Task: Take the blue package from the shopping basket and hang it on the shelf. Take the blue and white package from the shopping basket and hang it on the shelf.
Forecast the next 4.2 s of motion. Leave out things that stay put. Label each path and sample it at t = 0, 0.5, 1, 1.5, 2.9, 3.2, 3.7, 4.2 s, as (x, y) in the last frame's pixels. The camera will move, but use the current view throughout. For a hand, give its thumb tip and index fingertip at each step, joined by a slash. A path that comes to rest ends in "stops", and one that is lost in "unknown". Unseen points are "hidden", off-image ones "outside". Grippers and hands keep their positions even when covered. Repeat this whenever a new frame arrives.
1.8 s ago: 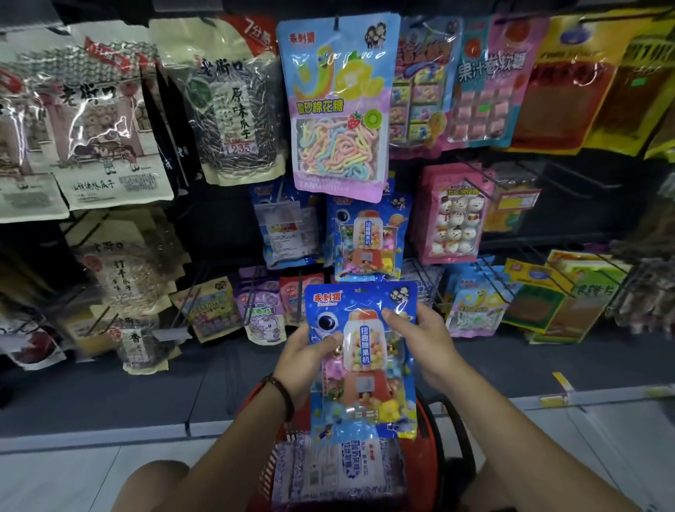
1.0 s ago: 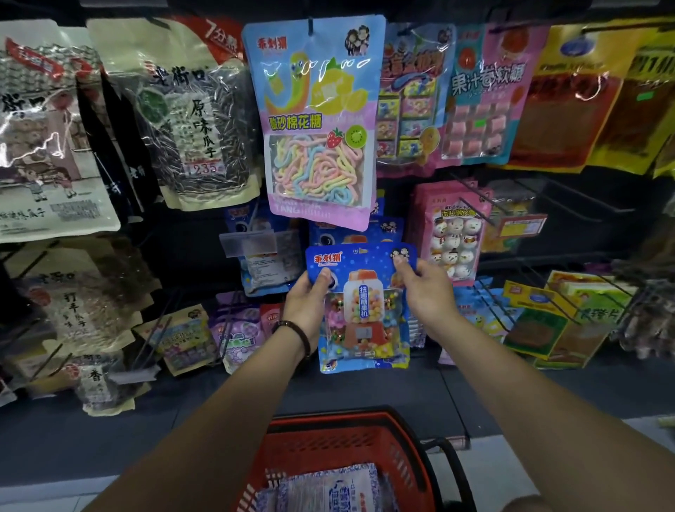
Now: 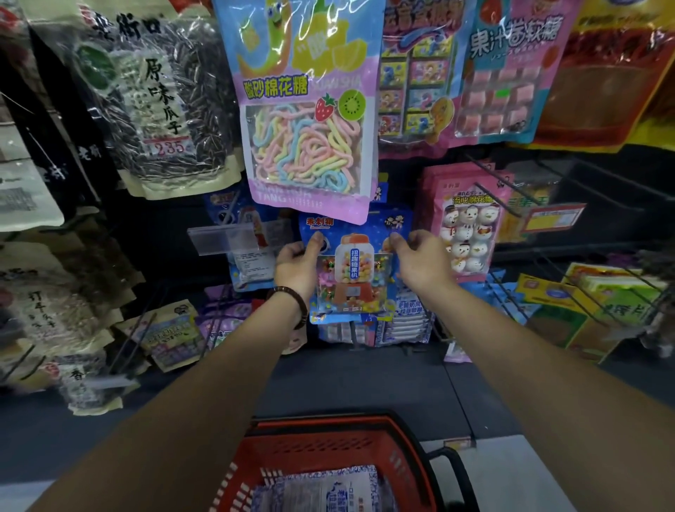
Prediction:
blue and white yogurt candy package: (327, 492) (327, 492) (327, 492) (317, 506) (318, 435) (337, 464) (389, 393) (427, 378)
left hand: (317, 234)/(315, 250) (294, 461)/(300, 455) (276, 508)/(278, 504) outside/(281, 506) (317, 466)/(319, 460) (312, 445)/(301, 414) (371, 389)/(353, 410) (416, 367)/(416, 373)
right hand: (393, 229)/(396, 246) (356, 448)/(353, 456) outside outside/(343, 506) (321, 471)/(307, 461) (372, 407)/(385, 385) (431, 387)/(442, 397) (464, 360)/(472, 371)

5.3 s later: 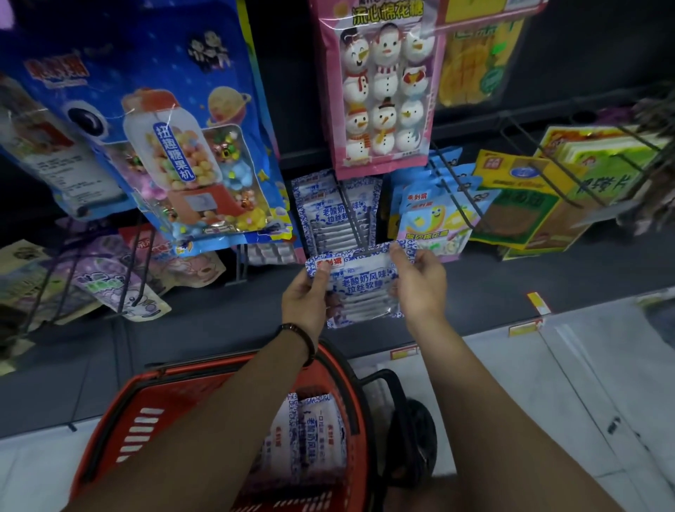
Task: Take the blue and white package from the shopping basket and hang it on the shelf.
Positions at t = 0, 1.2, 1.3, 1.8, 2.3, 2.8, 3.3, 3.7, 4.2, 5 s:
blue and white yogurt candy package: (361, 285) (354, 246) stops
blue and white yogurt candy package: (274, 445) (274, 445) (274, 445) (274, 445) (250, 446) (240, 432) (224, 406) (210, 373) (192, 381) (275, 307)
left hand: (328, 267)/(333, 273) (299, 342)/(302, 338) (264, 398)/(269, 398) (186, 462)/(191, 458) (184, 455)/(190, 456) (148, 486)/(150, 414) (66, 464)/(73, 428) (51, 492)/outside outside/(37, 384) (187, 341)/(174, 320)
right hand: (390, 241)/(402, 261) (324, 326)/(320, 328) (291, 355)/(286, 355) (285, 466)/(294, 465) (256, 459)/(264, 455) (223, 454)/(209, 448) (121, 493)/(182, 405) (135, 413)/(148, 378) (132, 376)/(214, 302) (301, 311)/(299, 316)

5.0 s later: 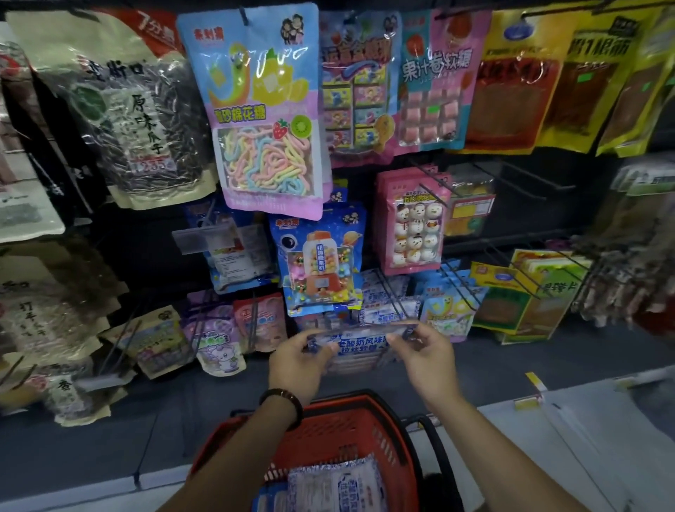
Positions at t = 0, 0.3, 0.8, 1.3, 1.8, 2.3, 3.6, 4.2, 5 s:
blue and white yogurt candy package: (359, 346) (391, 360) (396, 358) (397, 354) (388, 336) (389, 327) stops
blue and white yogurt candy package: (335, 489) (335, 489) (335, 489) (335, 489) (335, 489) (335, 489) (321, 489) (305, 446) (305, 403)
left hand: (339, 344)/(333, 334) (374, 352)/(376, 353) (387, 328)/(380, 335) (382, 325)/(375, 331) (370, 309)/(349, 317) (363, 396)/(365, 396) (306, 484)/(289, 490) (278, 470)/(271, 468) (300, 433)/(301, 415)
right hand: (390, 336)/(390, 337) (414, 351)/(417, 350) (423, 324)/(432, 331) (423, 310)/(428, 319) (411, 323)/(423, 311) (369, 399)/(365, 404) (342, 503)/(353, 495) (351, 448)/(353, 449) (310, 433)/(311, 425)

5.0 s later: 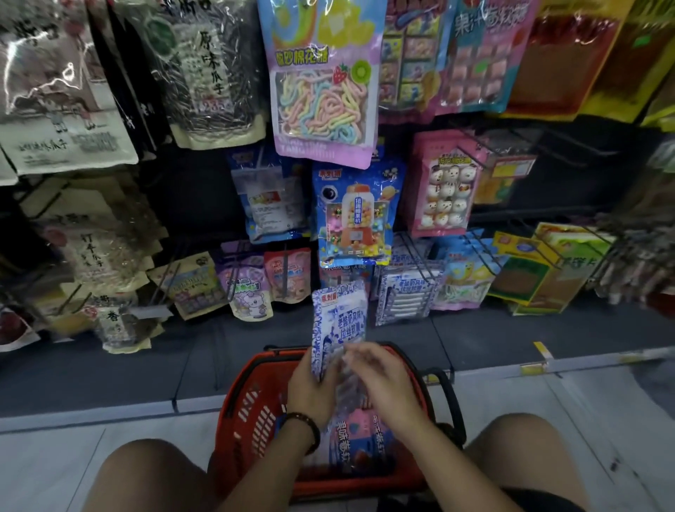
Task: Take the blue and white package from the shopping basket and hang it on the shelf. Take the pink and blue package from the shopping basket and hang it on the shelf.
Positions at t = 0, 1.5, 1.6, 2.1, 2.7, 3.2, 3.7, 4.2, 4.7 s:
blue and white yogurt candy package: (340, 338) (415, 304) (416, 311) (416, 303) (411, 297) (413, 290) stops
pink and blue fruit-roll candy package: (348, 443) (348, 443) (348, 443) (348, 443) (348, 443) (348, 443) (348, 443) (339, 451) (327, 428)
left hand: (336, 360)/(337, 346) (413, 283)/(393, 292) (406, 289)/(390, 286) (404, 282)/(387, 285) (395, 274)/(378, 277) (384, 331)/(384, 329) (307, 409)/(309, 406) (312, 398)/(314, 400) (309, 401)/(310, 399)
right hand: (347, 359)/(347, 353) (453, 291)/(451, 291) (450, 289)/(450, 292) (452, 277)/(452, 278) (435, 282)/(442, 272) (393, 335)/(393, 339) (351, 435)/(356, 432) (362, 459)/(366, 463) (348, 431)/(340, 424)

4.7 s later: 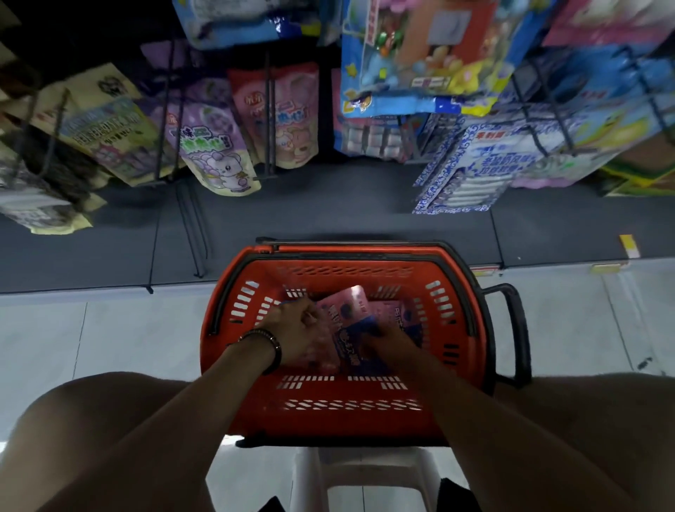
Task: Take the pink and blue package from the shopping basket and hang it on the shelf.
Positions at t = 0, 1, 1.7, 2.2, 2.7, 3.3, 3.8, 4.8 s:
pink and blue fruit-roll candy package: (340, 331) (414, 318) (399, 320) (430, 285) (418, 211) (419, 187) (406, 171) (394, 162)
pink and blue fruit-roll candy package: hidden (332, 338) (332, 338) (332, 338) (332, 338) (332, 338) (332, 338) (352, 330)
left hand: (318, 324)/(319, 319) (403, 277)/(380, 245) (397, 298)/(401, 270) (403, 251)/(384, 247) (381, 198)/(389, 204) (381, 151)/(388, 159) (363, 123)/(350, 128) (334, 306)/(336, 307)
right hand: (365, 341)/(357, 333) (511, 290)/(490, 260) (460, 305)/(401, 284) (513, 218)/(517, 221) (458, 192)/(452, 189) (450, 144)/(443, 155) (441, 174)/(453, 140) (358, 350)/(363, 350)

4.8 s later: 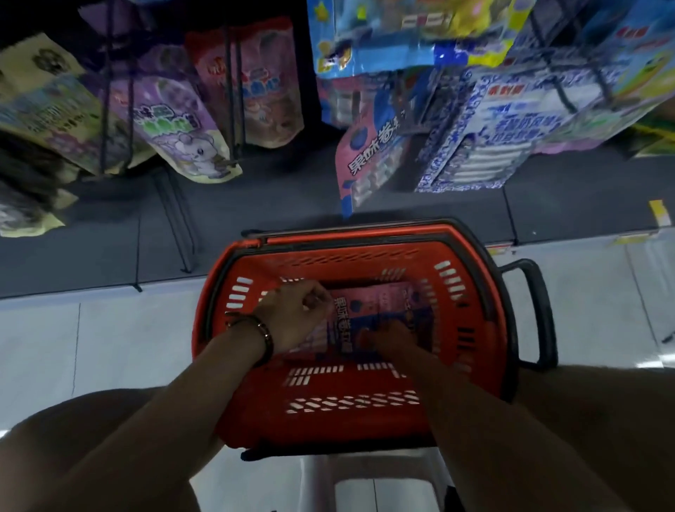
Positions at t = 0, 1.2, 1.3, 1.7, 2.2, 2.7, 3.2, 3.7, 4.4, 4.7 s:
pink and blue fruit-roll candy package: (353, 320) (357, 346) (358, 356) (379, 366) (381, 303) (395, 330) (404, 235) (400, 174) (400, 133) (390, 148)
left hand: (328, 302)/(330, 303) (330, 341)/(327, 325) (325, 342)/(325, 332) (305, 353)/(295, 336) (413, 425)/(400, 375) (320, 344)/(325, 298) (334, 235)/(348, 235) (362, 162)/(377, 170) (360, 127)/(373, 130) (359, 95)/(340, 122)
right hand: (359, 342)/(365, 341) (397, 327)/(400, 325) (416, 314)/(427, 303) (439, 365)/(432, 341) (402, 418)/(371, 410) (510, 281)/(505, 247) (483, 221)/(487, 221) (449, 146)/(444, 146) (448, 110)/(442, 126) (443, 105)/(445, 116)

